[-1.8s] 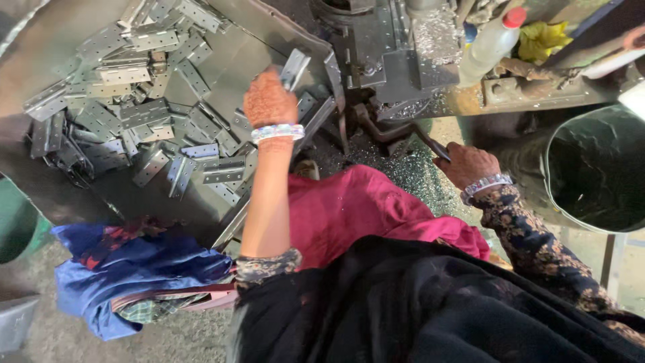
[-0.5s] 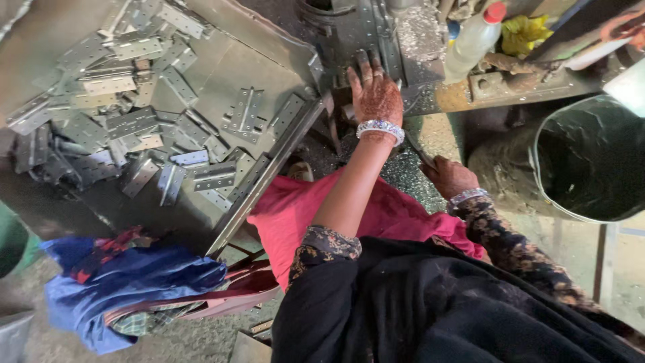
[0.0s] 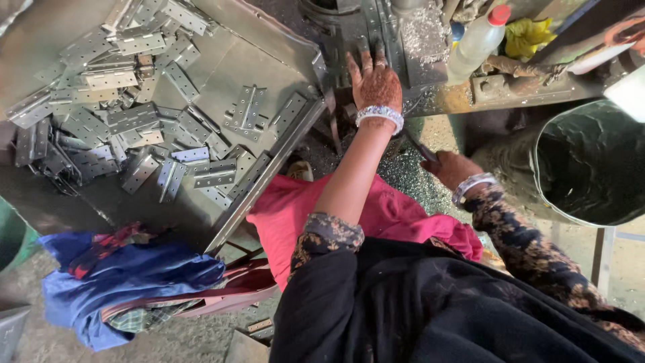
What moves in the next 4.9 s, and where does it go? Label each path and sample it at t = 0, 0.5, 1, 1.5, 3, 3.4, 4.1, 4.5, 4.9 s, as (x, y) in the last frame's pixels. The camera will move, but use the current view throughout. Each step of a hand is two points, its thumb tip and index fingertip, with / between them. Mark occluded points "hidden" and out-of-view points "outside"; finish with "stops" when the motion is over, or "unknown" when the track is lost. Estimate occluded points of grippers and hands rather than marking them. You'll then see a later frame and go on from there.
bent metal lever handle: (413, 141) (413, 139) (411, 142) (409, 129) (414, 133) (413, 139) (413, 139) (411, 139) (408, 138)
perforated steel hinge: (375, 48) (376, 40) (372, 27) (402, 67) (377, 44) (376, 35) hidden hidden hidden
perforated steel hinge: (247, 109) (247, 109) (247, 109) (247, 109) (247, 109) (247, 109) (247, 109) (255, 101) (307, 116)
left hand: (390, 80)/(385, 75) (383, 76)/(381, 67) (385, 59)/(382, 51) (404, 83)/(407, 62) (389, 77)/(383, 71) (385, 69)/(382, 56) (382, 80)/(371, 60) (264, 107)/(251, 100) (301, 122)/(295, 106)
right hand: (420, 163)/(436, 170) (422, 165)/(437, 169) (420, 164)/(433, 169) (419, 151)/(439, 149) (421, 161)/(439, 166) (424, 162)/(439, 168) (423, 166)/(444, 167) (421, 169)/(438, 166) (416, 168)/(430, 166)

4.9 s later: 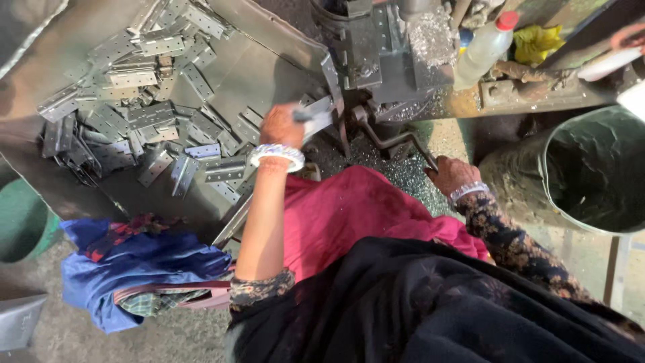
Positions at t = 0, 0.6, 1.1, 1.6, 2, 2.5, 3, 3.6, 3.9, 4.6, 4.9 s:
bent metal lever handle: (415, 141) (418, 126) (421, 137) (419, 145) (419, 142) (417, 143) (417, 141) (424, 138) (419, 130) (419, 144) (418, 142)
perforated steel hinge: (315, 116) (387, 57) (386, 57) (385, 50) (383, 40) (380, 36) (378, 29) (390, 34) (391, 72) (389, 64) (388, 55)
left hand: (310, 122)/(305, 107) (406, 90)/(392, 85) (399, 85)/(392, 79) (399, 85)/(393, 77) (395, 77)/(390, 65) (392, 79)/(389, 59) (390, 66)/(386, 56) (417, 61)/(407, 53) (399, 94)/(390, 83) (403, 86)/(393, 72) (403, 78)/(395, 64)
right hand: (423, 171)/(437, 170) (429, 148)/(446, 143) (429, 163)/(448, 164) (427, 165)/(445, 170) (426, 163)/(445, 168) (422, 167)/(439, 170) (424, 169)/(443, 168) (427, 161)/(446, 154) (427, 157)/(445, 156) (426, 166)/(442, 168) (427, 160)/(445, 161)

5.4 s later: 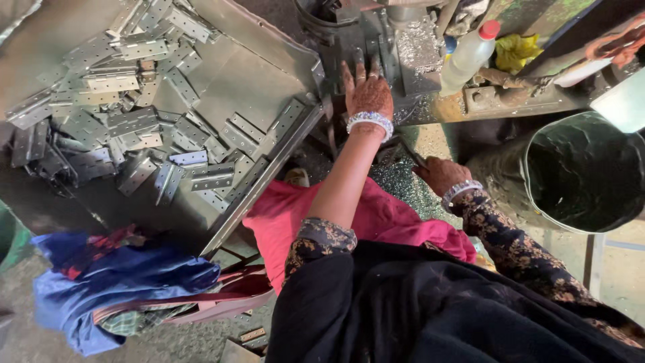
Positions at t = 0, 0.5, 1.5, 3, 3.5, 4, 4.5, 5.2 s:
bent metal lever handle: (406, 147) (407, 143) (409, 148) (410, 138) (410, 119) (409, 138) (409, 152) (407, 141)
perforated steel hinge: (371, 56) (372, 47) (374, 37) hidden hidden hidden hidden hidden
perforated steel hinge: (286, 118) (286, 118) (286, 118) (345, 138) (373, 73) (374, 69) (373, 62) (367, 49)
left hand: (384, 88)/(381, 79) (380, 83)/(375, 72) (387, 64)/(382, 53) (348, 134)/(345, 133) (374, 80)/(363, 66) (391, 94)/(377, 82) (388, 82)/(382, 71) (375, 82)/(376, 74)
right hand: (413, 166)/(431, 170) (414, 168)/(432, 170) (419, 172)/(435, 167) (353, 159)/(355, 145) (406, 129)/(426, 100) (419, 163)/(437, 162) (418, 172)/(431, 178) (419, 170)/(436, 176)

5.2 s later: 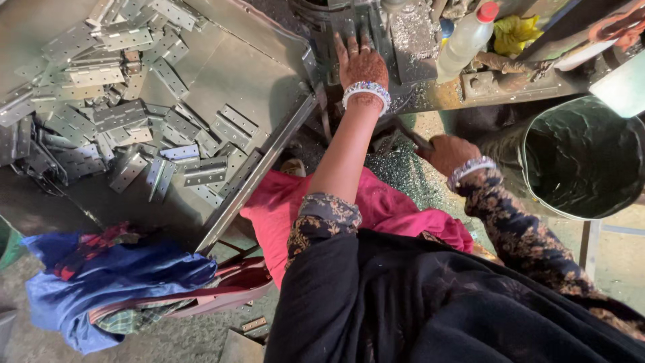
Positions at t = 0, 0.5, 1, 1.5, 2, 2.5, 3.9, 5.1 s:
perforated steel hinge: (361, 34) (359, 25) (387, 87) (368, 81) (368, 56) (367, 44) (370, 20) hidden
left hand: (369, 69)/(370, 61) (371, 52)/(368, 42) (380, 97)/(383, 82) (387, 99)/(375, 86) (388, 75)/(373, 61) (382, 74)/(372, 64) (380, 52)/(379, 44) (231, 138)/(232, 138)
right hand: (416, 159)/(433, 165) (414, 161)/(430, 169) (405, 146)/(431, 146) (406, 151)/(430, 152) (412, 153)/(427, 160) (414, 161)/(432, 165) (417, 158)/(435, 161) (415, 154)/(437, 149)

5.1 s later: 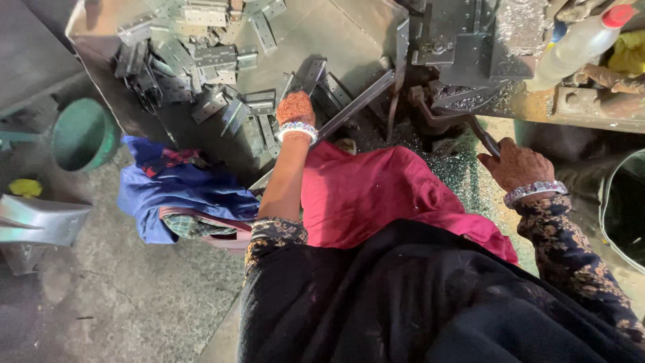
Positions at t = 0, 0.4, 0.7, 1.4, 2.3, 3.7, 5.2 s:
bent metal lever handle: (472, 123) (470, 124) (470, 126) (471, 127) (477, 129) (474, 128) (469, 140)
perforated steel hinge: (308, 78) (356, 8) (399, 4) (393, 28) (467, 48) (464, 48) (458, 13)
left hand: (300, 101)/(301, 101) (339, 17)/(338, 4) (383, 10)/(373, 15) (379, 33)/(367, 40) (485, 96)/(481, 56) (471, 76)/(458, 60) (474, 49)/(466, 35)
right hand: (479, 159)/(506, 159) (476, 155)/(498, 156) (476, 156)/(497, 154) (473, 155)/(496, 156) (475, 149)/(501, 152) (477, 154)/(501, 164) (470, 171)/(486, 179)

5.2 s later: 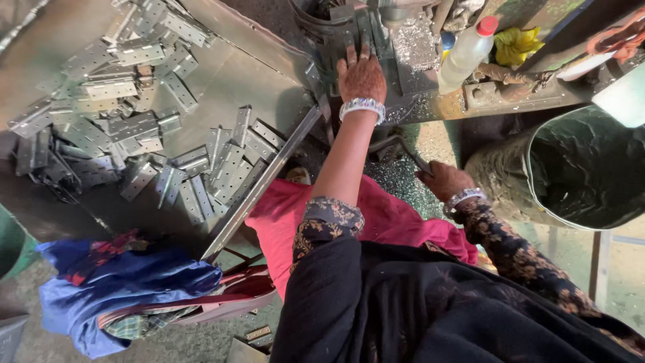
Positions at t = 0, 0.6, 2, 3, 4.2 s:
bent metal lever handle: (405, 147) (412, 146) (405, 150) (408, 145) (415, 113)
perforated steel hinge: (361, 40) (373, 45) (369, 62) (356, 47) hidden
perforated steel hinge: (241, 125) (241, 125) (241, 125) (241, 125) (264, 108)
left hand: (384, 69)/(373, 57) (402, 71)/(398, 76) (383, 87)/(379, 75) (376, 77)/(371, 59) (271, 112)/(262, 102)
right hand: (414, 175)/(430, 178) (413, 159)/(431, 158) (413, 168)/(430, 171) (421, 174)/(440, 169) (316, 140)/(315, 122)

